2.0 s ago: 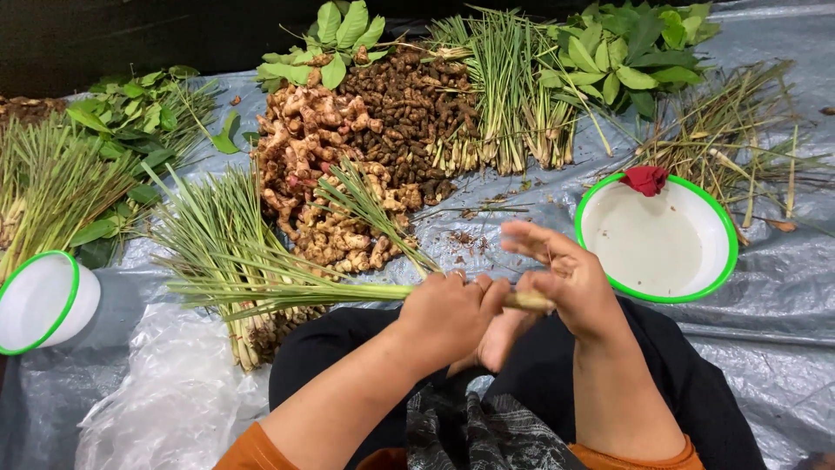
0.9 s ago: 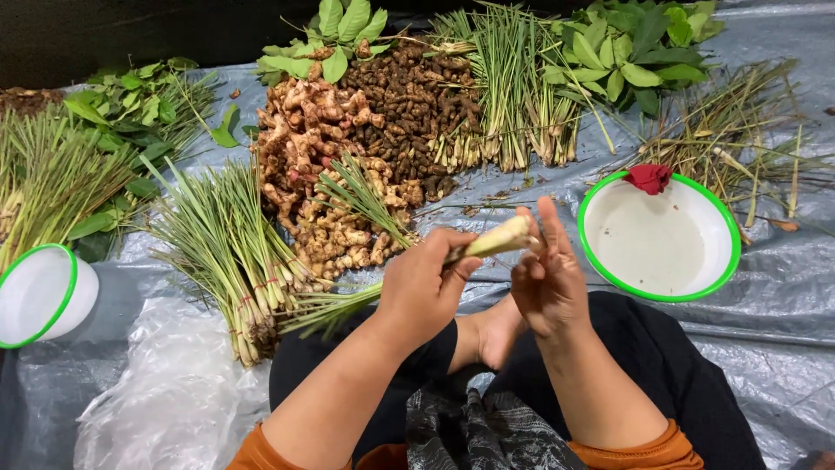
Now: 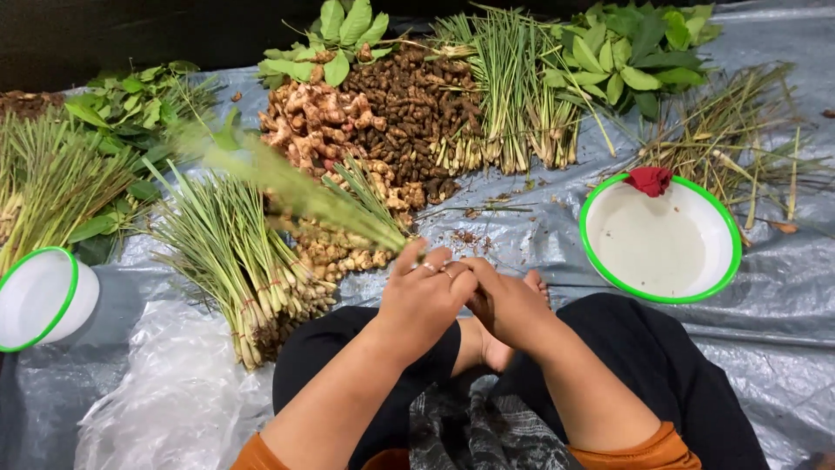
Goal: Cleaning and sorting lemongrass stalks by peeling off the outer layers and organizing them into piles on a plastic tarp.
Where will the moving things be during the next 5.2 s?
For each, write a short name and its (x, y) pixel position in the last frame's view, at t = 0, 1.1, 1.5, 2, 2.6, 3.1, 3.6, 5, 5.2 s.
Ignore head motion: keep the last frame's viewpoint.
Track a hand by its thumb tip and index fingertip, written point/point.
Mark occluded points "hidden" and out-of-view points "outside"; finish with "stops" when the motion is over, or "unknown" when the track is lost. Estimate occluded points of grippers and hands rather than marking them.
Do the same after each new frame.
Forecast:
lemongrass bundle: (346, 213) (343, 226) (307, 228) (307, 250) (266, 265) hidden hidden hidden hidden
lemongrass bundle: (373, 204) (373, 204) (373, 204) (373, 204) (373, 204) (373, 204) (389, 227) (316, 284) (328, 323)
red rubber band: hidden (406, 321) (379, 310) (359, 323) hidden hidden hidden hidden hidden
left hand: (471, 269)/(460, 280) (391, 278)/(399, 286) (363, 288)/(368, 273) (348, 311)/(355, 304) (294, 299)/(279, 288) (432, 275)/(422, 277) (439, 259)/(429, 266) (377, 269)/(403, 296) (390, 288)/(416, 310)
right hand: (466, 298)/(462, 268) (414, 318)/(399, 299) (396, 333)/(389, 332) (381, 345)/(371, 342) (386, 349)/(377, 342) (440, 312)/(434, 303) (453, 306)/(450, 281) (448, 267)/(430, 284) (444, 275)/(438, 290)

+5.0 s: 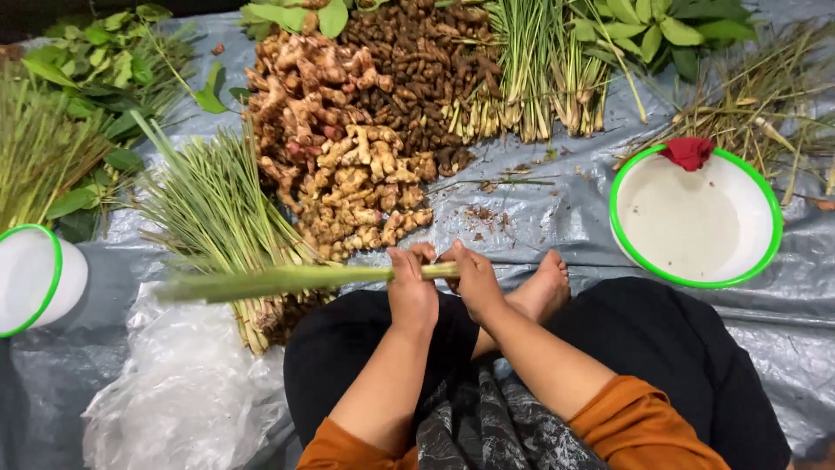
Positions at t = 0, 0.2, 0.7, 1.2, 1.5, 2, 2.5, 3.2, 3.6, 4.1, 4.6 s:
lemongrass bundle: (320, 277) (335, 317) (395, 336) (383, 371) (348, 376) (355, 428) (200, 460) (330, 366) (291, 312) (317, 366) (319, 364)
left hand: (384, 250)/(414, 280) (399, 271)/(427, 294) (480, 291)/(463, 282) (472, 314)/(453, 312) (448, 330)/(432, 323) (457, 368)/(444, 357) (248, 419)/(236, 408) (186, 350)/(228, 337) (351, 348)/(347, 341) (393, 334)/(377, 333) (392, 332)/(377, 332)
right hand: (460, 243)/(440, 262) (454, 252)/(448, 268) (492, 250)/(487, 275) (490, 254)/(446, 272) (451, 292)/(444, 307) (466, 336)/(464, 349) (520, 434)/(502, 405) (465, 365)/(452, 342) (505, 293)/(508, 242) (501, 264)/(497, 256) (486, 238)/(487, 235)

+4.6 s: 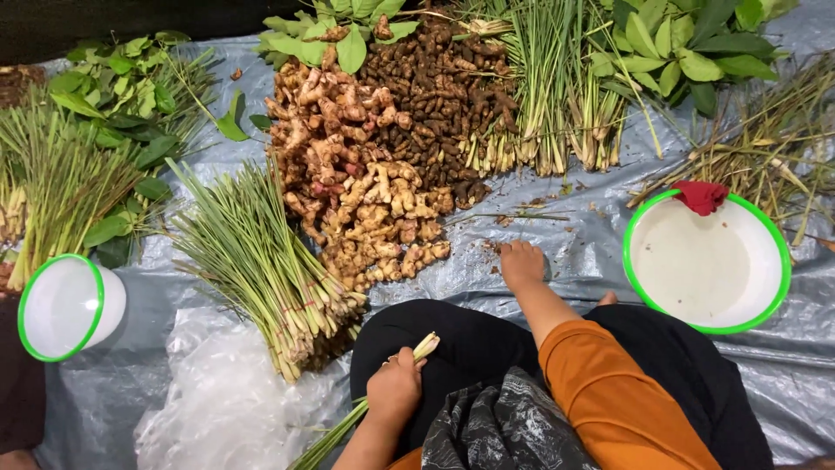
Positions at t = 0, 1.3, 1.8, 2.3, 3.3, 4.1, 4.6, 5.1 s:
lemongrass bundle: (359, 411) (471, 347) (477, 344) (476, 350) (417, 387) (413, 395) (492, 330) (472, 330)
left hand: (420, 361)/(405, 361) (511, 339)/(507, 339) (508, 346)/(504, 345) (521, 365)/(512, 327) (527, 371)/(504, 354) (520, 375)/(503, 360) (520, 320)/(520, 315) (490, 288)/(508, 305)
right hand: (507, 256)/(507, 252) (536, 326)/(538, 329) (541, 322)/(554, 347) (538, 338)/(543, 350) (547, 321)/(513, 310) (517, 386)/(511, 337) (527, 338)/(536, 315) (588, 347)/(585, 357)

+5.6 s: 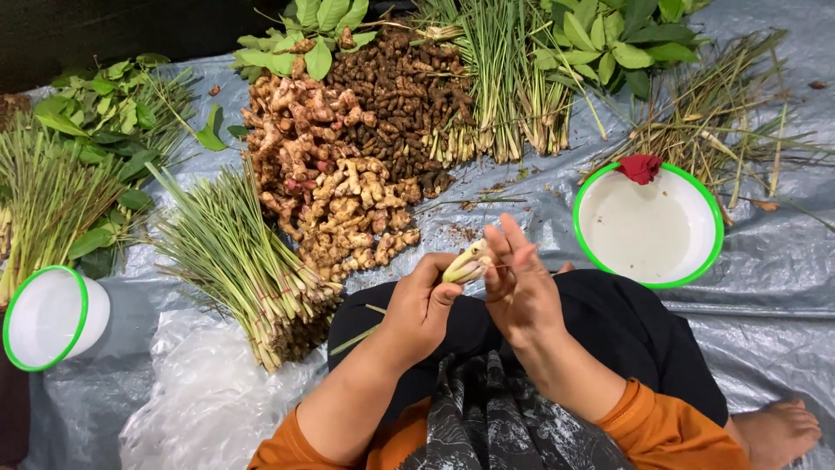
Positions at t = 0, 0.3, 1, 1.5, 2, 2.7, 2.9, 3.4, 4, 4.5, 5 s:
lemongrass bundle: (417, 298) (379, 310) (387, 311) (370, 288) (355, 296) (356, 203) (328, 248) (331, 261) (285, 266) (262, 256) (267, 259)
red rubber band: (502, 277) (527, 278) (521, 308) (491, 309) (525, 296) (446, 295) (412, 317) hidden hidden hidden hidden
left hand: (459, 280)/(468, 269) (476, 295)/(476, 269) (498, 337)/(499, 304) (434, 267)/(429, 248) (446, 287)/(449, 281) (373, 285)/(339, 271) (372, 278)/(388, 277) (358, 288)/(365, 281) (313, 292)/(296, 283) (293, 286)/(281, 268) (318, 292)/(291, 271)
right hand: (537, 244)/(510, 220) (542, 320)/(506, 221) (503, 284)/(526, 278) (516, 334)/(506, 333) (524, 291)/(502, 242) (440, 320)/(441, 302) (416, 352)/(416, 325) (394, 329)/(394, 347) (380, 343)/(373, 335) (382, 339)/(375, 335) (388, 335)/(383, 332)

